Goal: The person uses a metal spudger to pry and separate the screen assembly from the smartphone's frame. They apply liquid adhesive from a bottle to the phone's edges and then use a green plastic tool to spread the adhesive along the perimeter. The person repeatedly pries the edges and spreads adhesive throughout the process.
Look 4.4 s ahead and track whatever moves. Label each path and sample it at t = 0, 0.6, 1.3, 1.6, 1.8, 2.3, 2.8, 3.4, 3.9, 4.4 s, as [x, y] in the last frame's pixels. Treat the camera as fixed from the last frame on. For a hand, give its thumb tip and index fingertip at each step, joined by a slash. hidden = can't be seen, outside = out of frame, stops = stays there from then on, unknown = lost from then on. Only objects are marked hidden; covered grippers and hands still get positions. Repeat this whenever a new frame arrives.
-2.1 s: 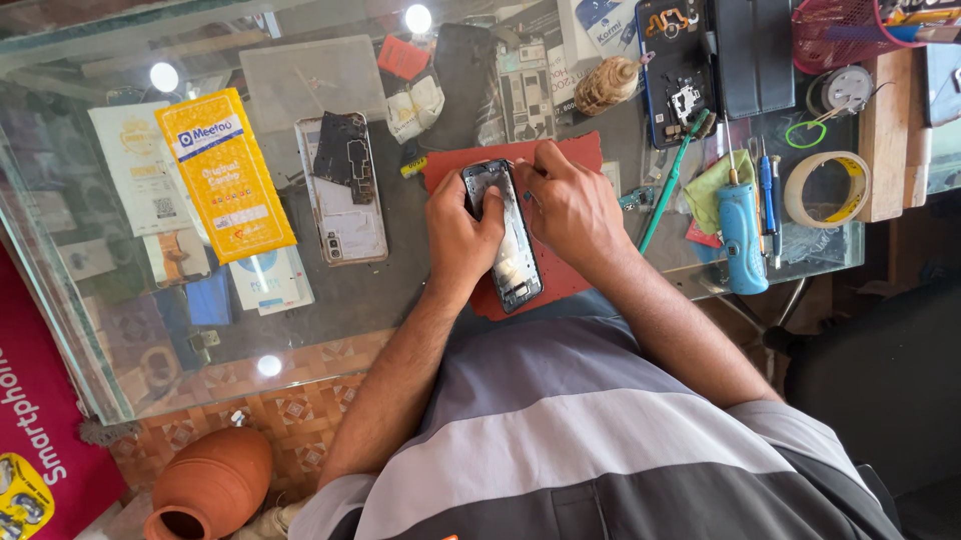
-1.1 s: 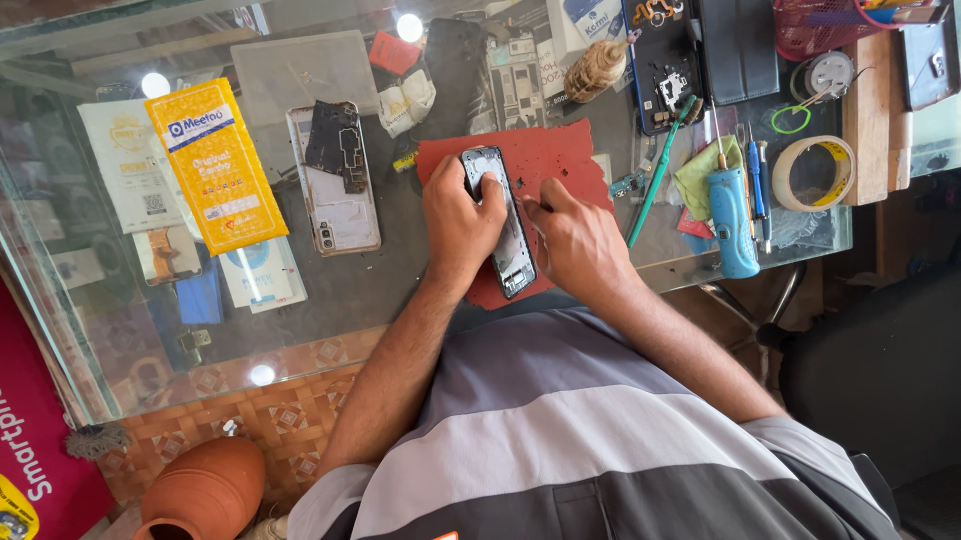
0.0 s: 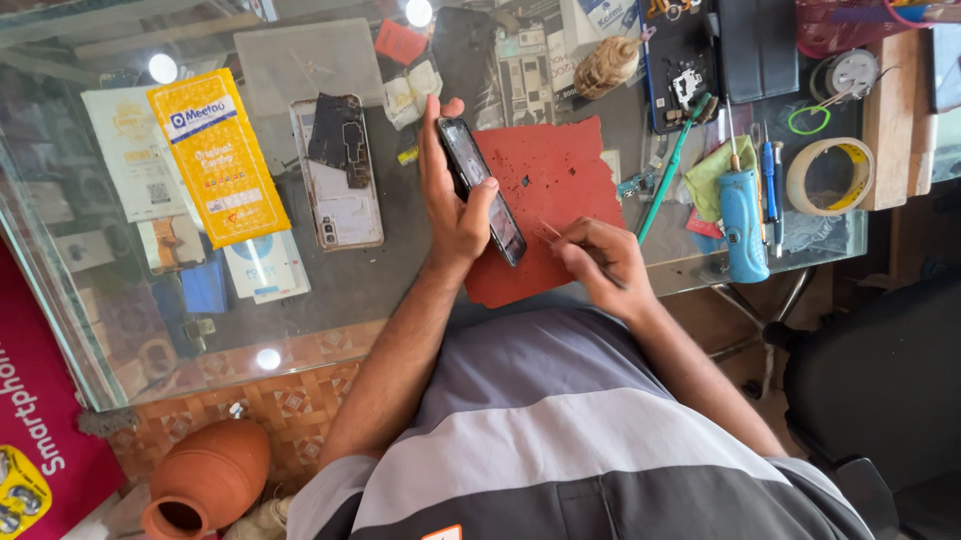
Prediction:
thin metal tweezers (prying tool): [571, 245] [584, 277] [572, 271] [565, 265] [568, 275] [557, 265] [558, 267] [548, 255] [531, 215] [514, 187]
left hand: [486, 180]/[431, 99] [473, 184]/[440, 103] [470, 185]/[443, 104] [468, 183]/[441, 104] [467, 184]/[442, 106] [468, 182]/[443, 107] [470, 185]/[445, 110] [469, 184]/[444, 108] [471, 188]/[446, 109] [470, 193]/[445, 110]
right hand: [563, 248]/[557, 248] [563, 262]/[568, 257] [552, 258]/[553, 248] [546, 252]/[546, 240] [546, 260]/[550, 252] [534, 247]/[538, 239] [533, 246]/[534, 238] [529, 236]/[529, 227] [510, 194]/[510, 186] [497, 171]/[496, 158]

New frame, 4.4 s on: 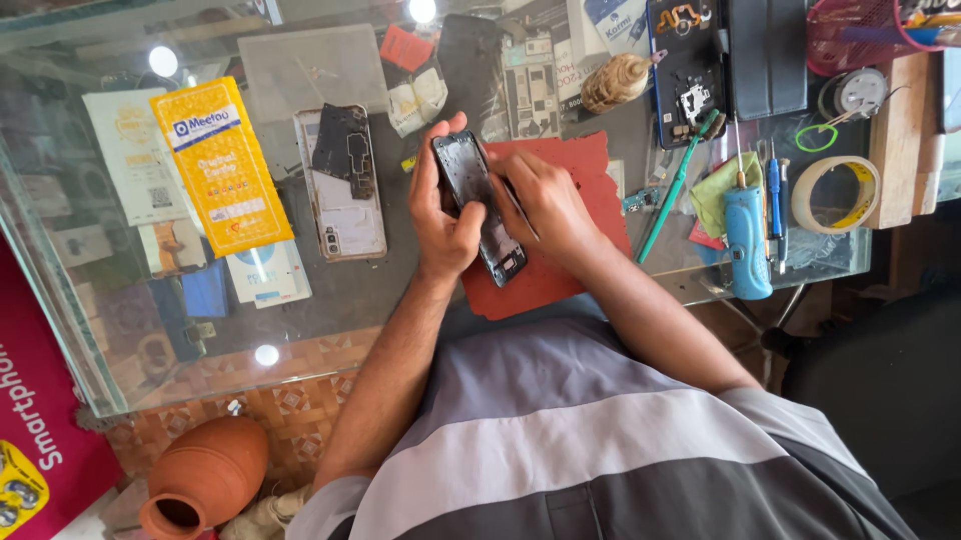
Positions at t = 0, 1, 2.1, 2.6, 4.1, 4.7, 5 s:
opened smartphone frame: [479, 208] [485, 239] [487, 239] [487, 239] [487, 232] stops
thin metal tweezers (prying tool): [512, 199] [527, 213] [526, 217] [526, 215] [547, 288] [544, 273] [560, 305]
left hand: [468, 204]/[446, 123] [474, 232]/[453, 151] [473, 232]/[456, 151] [476, 230]/[455, 151] [482, 220]/[460, 156] stops
right hand: [496, 183]/[495, 171] [502, 194]/[505, 184] [502, 196]/[505, 188] [503, 193]/[509, 187] [529, 268]/[535, 265] [525, 252]/[530, 248] [536, 279]/[547, 280]

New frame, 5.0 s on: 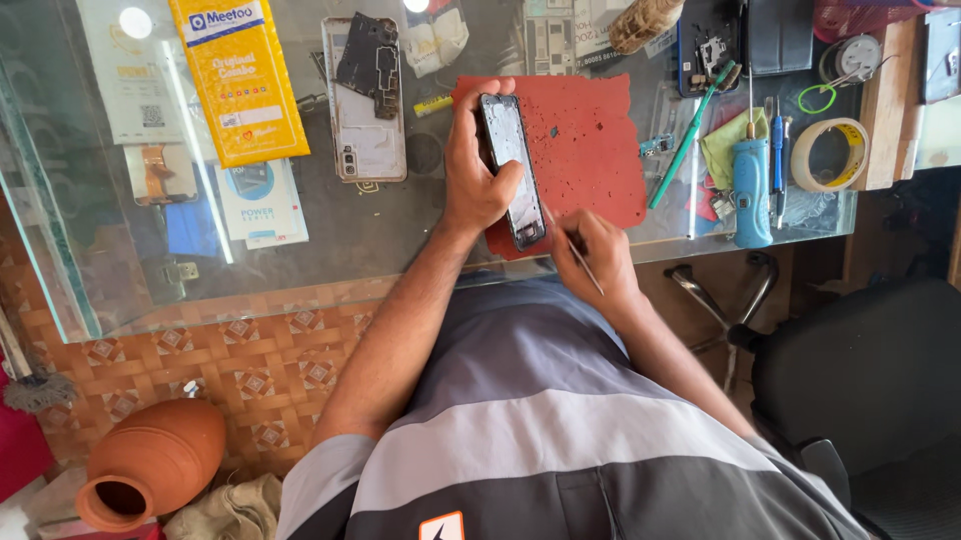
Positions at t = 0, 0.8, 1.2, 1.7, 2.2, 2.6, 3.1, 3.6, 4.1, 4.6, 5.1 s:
opened smartphone frame: [514, 171] [515, 167] [514, 167] [515, 167] [516, 171] [491, 162] [470, 177] stops
thin metal tweezers (prying tool): [577, 255] [576, 256] [573, 239] [572, 237] [612, 166] [619, 153] [564, 173] [514, 147] stops
left hand: [507, 158]/[495, 85] [509, 154]/[495, 81] [508, 153]/[494, 79] [508, 152]/[495, 79] [511, 157]/[495, 79] [485, 147]/[468, 66] [460, 165]/[436, 88] stops
right hand: [554, 228]/[565, 230] [559, 233]/[566, 238] [552, 216]/[562, 222] [551, 207]/[563, 216] [590, 130]/[595, 120] [608, 130]/[607, 121] [547, 147]/[552, 138] [488, 125]/[485, 115] [495, 135]/[490, 124] [489, 137]/[484, 126] [484, 130]/[480, 117]

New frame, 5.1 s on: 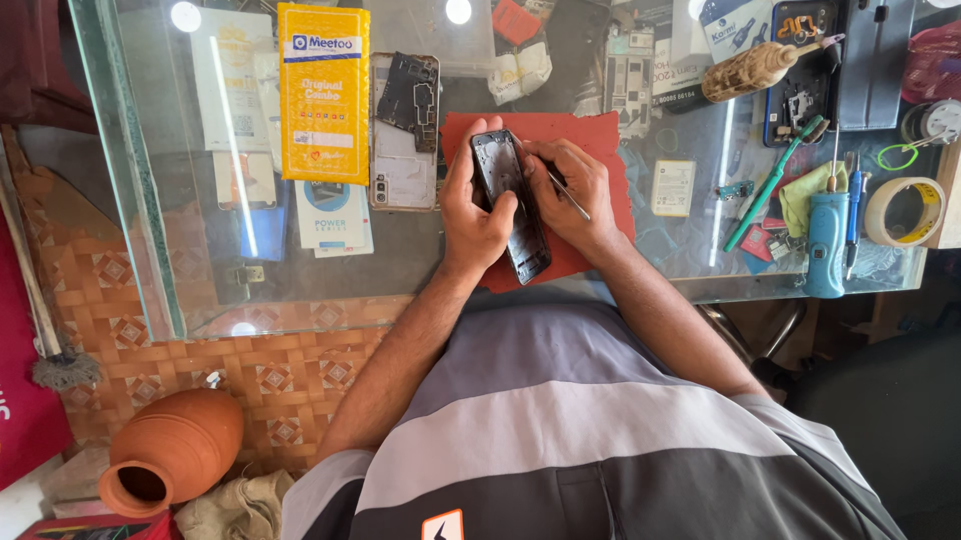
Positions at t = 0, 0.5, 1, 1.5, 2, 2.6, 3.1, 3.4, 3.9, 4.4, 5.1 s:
thin metal tweezers (prying tool): [557, 181] [554, 180] [558, 190] [586, 267] [576, 248] [577, 255] [570, 234] [555, 176] stops
right hand: [529, 158]/[526, 145] [532, 157]/[529, 144] [534, 166]/[531, 155] [562, 243]/[559, 235] [553, 224]/[551, 216] [550, 229]/[551, 221] [546, 210]/[544, 200] [531, 156]/[523, 137] [527, 155]/[518, 136] [527, 153]/[519, 134] [534, 150]/[524, 133]

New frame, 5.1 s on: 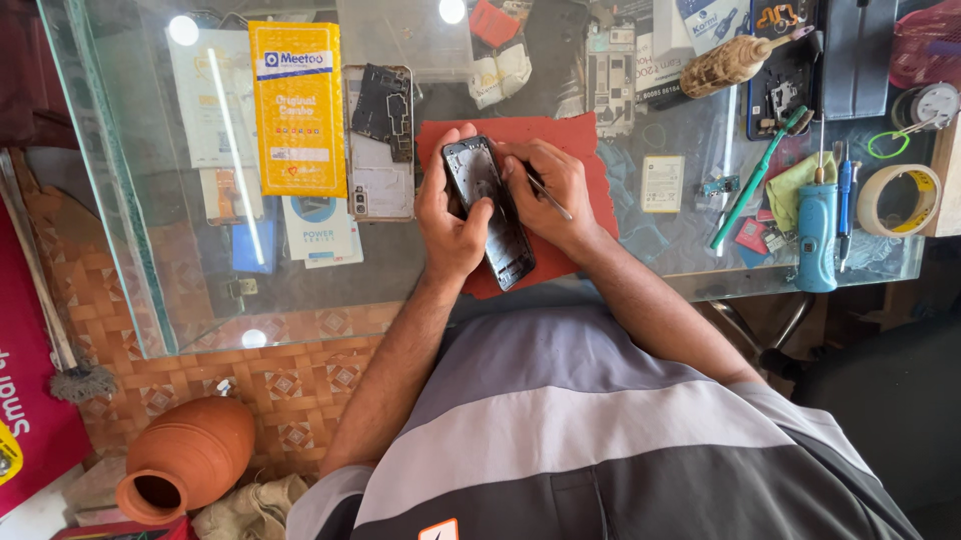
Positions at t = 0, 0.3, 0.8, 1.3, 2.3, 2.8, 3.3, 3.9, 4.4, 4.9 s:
opened smartphone frame: [490, 213] [490, 213] [487, 211] [486, 207] [485, 240] stops
thin metal tweezers (prying tool): [538, 185] [536, 186] [539, 183] [578, 275] [596, 243] [580, 235] [583, 234] [596, 275] [598, 278] [585, 269]
left hand: [479, 200]/[454, 131] [480, 201]/[455, 133] [476, 200]/[453, 131] [479, 194]/[453, 126] [512, 265]/[441, 198] [511, 261]/[445, 192] [511, 262]/[445, 192] [540, 280]/[495, 207] [543, 279]/[488, 207] [539, 273]/[471, 209]
right hand: [510, 160]/[499, 143] [509, 162]/[500, 148] [511, 166]/[503, 155] [550, 262]/[542, 253] [570, 227]/[573, 218] [548, 216]/[552, 208] [550, 214]/[550, 203] [570, 260]/[577, 255] [571, 265]/[576, 258] [556, 250]/[560, 242]

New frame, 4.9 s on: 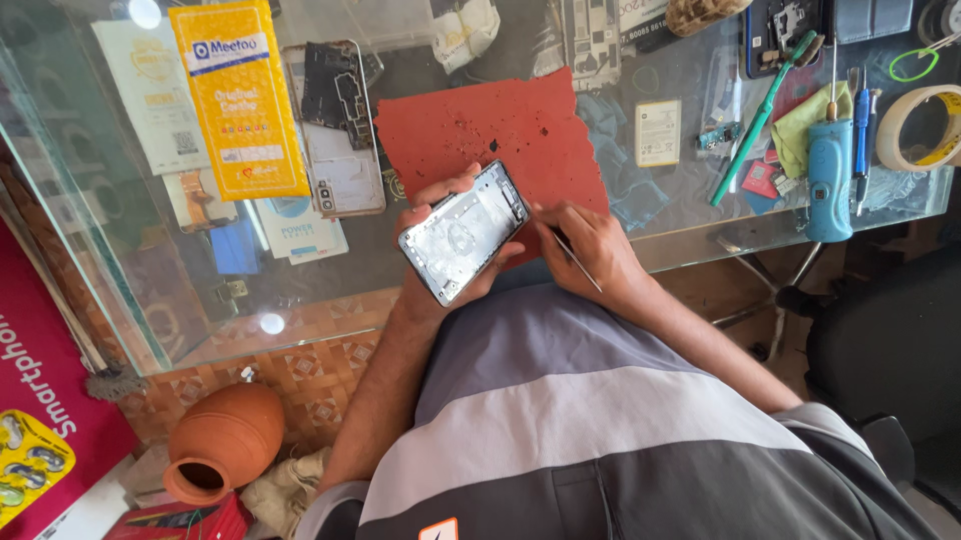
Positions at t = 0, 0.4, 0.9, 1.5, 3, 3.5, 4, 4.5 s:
opened smartphone frame: [463, 233] [462, 234] [459, 235] [454, 234] [448, 228] [441, 222] stops
thin metal tweezers (prying tool): [568, 251] [574, 246] [560, 253] [547, 240] [565, 212] [585, 169] stops
grimy squeeze bottle with needle nozzle: [706, 10] [706, 10] [706, 10] [706, 10] [706, 10] [706, 10] [600, 44] [577, 127]
left hand: [521, 257]/[432, 201] [520, 258]/[435, 204] [519, 261]/[449, 203] [514, 259]/[487, 197] [506, 252]/[414, 188] [496, 242]/[403, 186] stops
right hand: [539, 227]/[543, 218] [541, 220]/[542, 210] [532, 219]/[538, 215] [522, 207]/[530, 205] [534, 185]/[538, 181] [696, 86]/[796, 33] [604, 83]/[635, 19] [571, 139]/[587, 90]

